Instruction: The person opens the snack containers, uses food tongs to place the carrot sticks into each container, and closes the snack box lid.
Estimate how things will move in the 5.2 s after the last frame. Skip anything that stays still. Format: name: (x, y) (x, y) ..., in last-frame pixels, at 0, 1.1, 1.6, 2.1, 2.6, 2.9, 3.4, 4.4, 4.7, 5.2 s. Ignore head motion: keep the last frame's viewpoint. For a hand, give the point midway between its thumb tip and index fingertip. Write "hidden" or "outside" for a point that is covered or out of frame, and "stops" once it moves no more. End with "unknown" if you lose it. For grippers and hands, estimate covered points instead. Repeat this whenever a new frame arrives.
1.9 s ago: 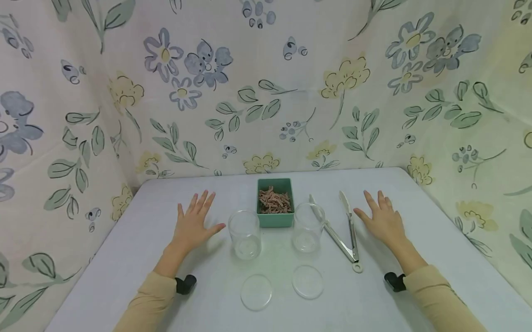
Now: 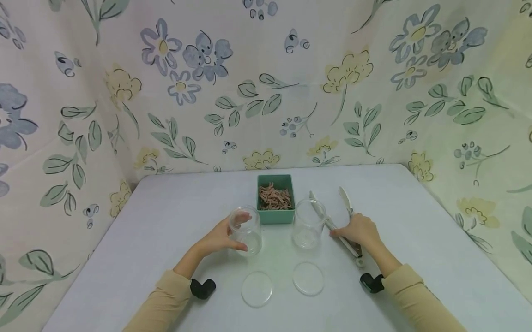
metal tongs with white tips: (341, 229) (354, 197) (340, 176) (313, 176) (301, 181) (299, 183) (300, 186) (302, 190) stops
right hand: (344, 233) (364, 204) (352, 176) (321, 173) (310, 179) (309, 184) (308, 185) (309, 190) (310, 190) (314, 190)

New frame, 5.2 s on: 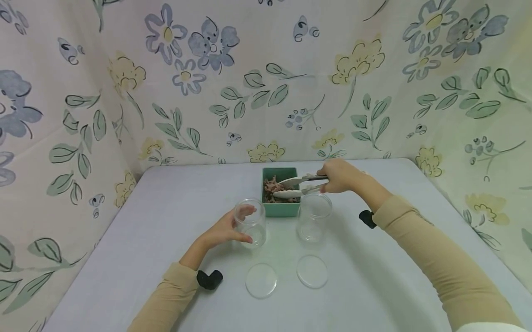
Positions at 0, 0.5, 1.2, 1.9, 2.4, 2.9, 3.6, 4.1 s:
clear plastic jar: (250, 224) (250, 224) (250, 224) (250, 224) (249, 219) (251, 204) stops
metal tongs with white tips: (310, 184) (315, 183) (321, 180) (324, 179) (325, 177) (321, 177) (304, 185) (299, 181)
small bunch of carrot sticks: hidden hidden (280, 180) (283, 179) (283, 176) (279, 176) (258, 192) (256, 195)
left hand: (253, 225) (253, 225) (253, 224) (253, 224) (251, 219) (247, 210) stops
right hand: (320, 184) (324, 183) (329, 179) (334, 179) (337, 177) (333, 177) (314, 184) (307, 180)

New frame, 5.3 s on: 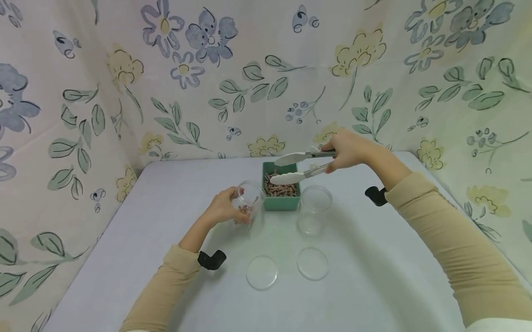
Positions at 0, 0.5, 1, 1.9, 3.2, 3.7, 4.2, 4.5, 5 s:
metal tongs with white tips: (313, 163) (310, 165) (300, 170) (303, 174) stops
right hand: (324, 161) (322, 164) (306, 165) (313, 172) (317, 175) (311, 174) (312, 173) (313, 171) (316, 171)

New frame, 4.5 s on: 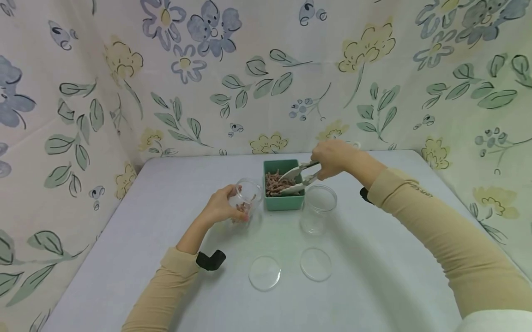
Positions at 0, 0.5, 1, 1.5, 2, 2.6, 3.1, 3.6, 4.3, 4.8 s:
clear plastic jar: (246, 200) (246, 200) (246, 199) (247, 199) (246, 193) (252, 187) (258, 184) stops
metal tongs with white tips: (306, 174) (307, 172) (314, 168) (321, 168) (327, 165) (328, 160) (320, 156) (314, 157) (306, 153) (311, 146)
clump of carrot sticks: hidden (277, 181) (278, 176) (280, 174) (283, 167) (283, 162) (276, 162) (273, 169) (269, 176) (260, 188)
left hand: (243, 202) (243, 202) (242, 202) (243, 202) (243, 197) (249, 189) (256, 185) (259, 184) (258, 185) (256, 187)
right hand: (317, 170) (321, 170) (331, 167) (333, 168) (340, 162) (342, 158) (335, 154) (330, 157) (319, 148) (325, 142)

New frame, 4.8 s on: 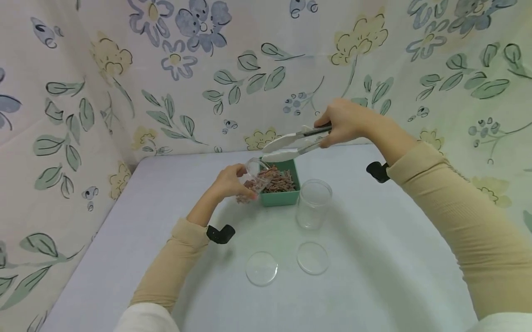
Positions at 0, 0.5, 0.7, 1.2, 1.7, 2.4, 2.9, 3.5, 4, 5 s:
clear plastic jar: (253, 181) (245, 187) (243, 190) (244, 198) stops
clear plastic jar: (313, 204) (313, 204) (313, 204) (313, 204) (313, 204) (313, 204) (313, 204) (313, 204) (315, 205) (291, 206)
metal tongs with white tips: (305, 140) (317, 146) (317, 150) (317, 153) (318, 156) (322, 151) (332, 151) (339, 155) (338, 161) (336, 163)
clump of carrot sticks: (254, 184) (247, 189) (244, 191) (245, 203) stops
left hand: (251, 183) (245, 194) (245, 192) (244, 199) (246, 201) (222, 191) (228, 177) (298, 203) (312, 203) (290, 204)
right hand: (319, 136) (329, 147) (329, 151) (328, 153) (329, 156) (333, 155) (342, 156) (343, 160) (346, 165) (344, 166)

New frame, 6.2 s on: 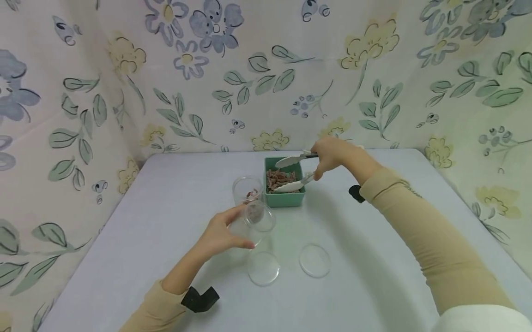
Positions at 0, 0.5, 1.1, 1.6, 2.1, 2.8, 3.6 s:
clear plastic jar: (254, 226) (247, 225) (245, 226) (247, 225) (255, 224) (274, 222) (283, 215)
metal tongs with white tips: (307, 168) (299, 170) (298, 174) (300, 176) (303, 178) (312, 168) (330, 168)
small bunch of carrot sticks: hidden hidden hidden hidden (275, 178) (275, 168) (283, 163)
left hand: (251, 225) (244, 225) (243, 226) (244, 226) (252, 224) (271, 220) (282, 210)
right hand: (314, 167) (304, 169) (306, 173) (308, 178) (314, 182) (323, 173) (342, 174)

